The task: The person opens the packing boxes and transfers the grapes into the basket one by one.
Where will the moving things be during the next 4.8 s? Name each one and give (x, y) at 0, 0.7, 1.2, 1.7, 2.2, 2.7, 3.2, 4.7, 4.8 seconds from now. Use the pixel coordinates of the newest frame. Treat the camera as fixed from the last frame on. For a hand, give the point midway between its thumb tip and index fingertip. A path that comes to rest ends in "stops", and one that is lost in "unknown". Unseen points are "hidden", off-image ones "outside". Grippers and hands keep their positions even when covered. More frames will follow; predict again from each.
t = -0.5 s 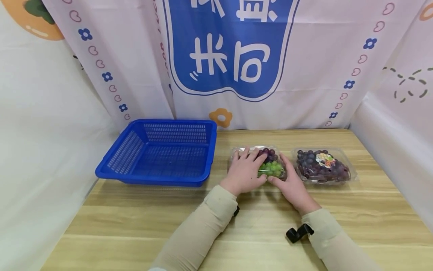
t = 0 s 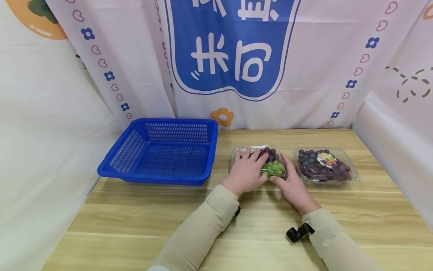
left hand: (262, 163) (262, 163) (261, 163) (256, 163) (248, 163) (243, 163) (244, 162) (250, 147) (252, 150)

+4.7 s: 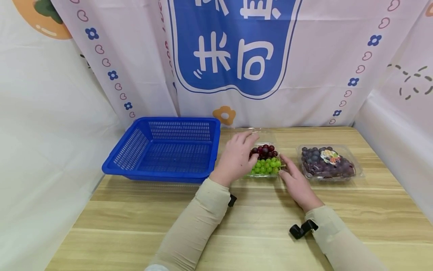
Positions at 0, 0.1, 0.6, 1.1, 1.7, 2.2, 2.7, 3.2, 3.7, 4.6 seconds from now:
bunch of green grapes: (265, 166) (265, 166) (265, 166) (269, 165) (271, 164) (271, 164) (269, 155) (251, 139) (228, 125) (203, 119)
left hand: (252, 144) (254, 148) (260, 157) (262, 165) (265, 164) (264, 165) (261, 149) (238, 123) (211, 110) (191, 103)

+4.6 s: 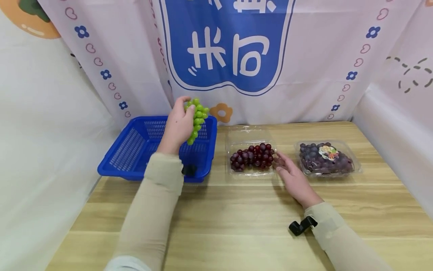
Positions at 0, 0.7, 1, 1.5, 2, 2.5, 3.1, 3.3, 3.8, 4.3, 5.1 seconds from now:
bunch of green grapes: (196, 120) (198, 141) (199, 154) (199, 156) (207, 150) stops
left hand: (185, 101) (198, 128) (202, 136) (202, 138) (213, 129) (242, 139) (251, 153) (251, 156) (250, 160) (251, 156) (251, 155)

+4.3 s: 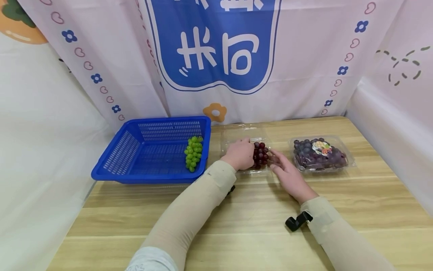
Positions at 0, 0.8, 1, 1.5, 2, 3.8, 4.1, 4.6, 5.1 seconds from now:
bunch of dark red grapes: (254, 155) (254, 152) (255, 147) (247, 128) (216, 110) hidden (177, 152) stops
left hand: (245, 154) (245, 154) (246, 147) (241, 125) (212, 103) unknown

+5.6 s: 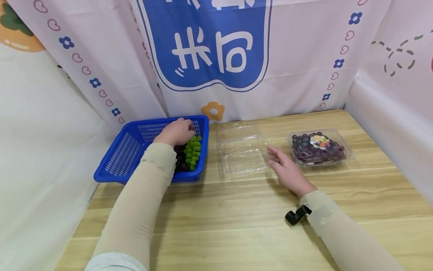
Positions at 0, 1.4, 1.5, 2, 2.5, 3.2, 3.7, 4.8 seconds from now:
left hand: (188, 131) (270, 145) (279, 148) (310, 152) (320, 155) (318, 155) (317, 154) (312, 151)
right hand: (262, 153) (300, 130) (321, 126) (350, 141) (338, 146) (331, 149) stops

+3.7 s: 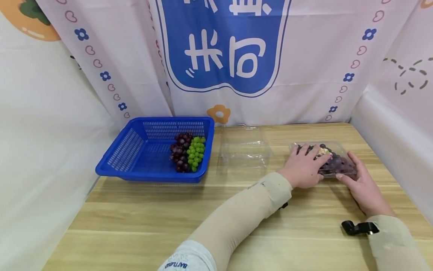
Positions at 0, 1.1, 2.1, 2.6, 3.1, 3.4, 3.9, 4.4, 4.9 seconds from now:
clear clamshell box with sticker: (325, 160) (321, 160) (321, 160) (321, 160) (321, 159) (321, 159) (321, 158) (318, 152) (314, 156)
left hand: (322, 165) (318, 161) (317, 161) (318, 161) (317, 163) (311, 163) (307, 157) (307, 137) (309, 143)

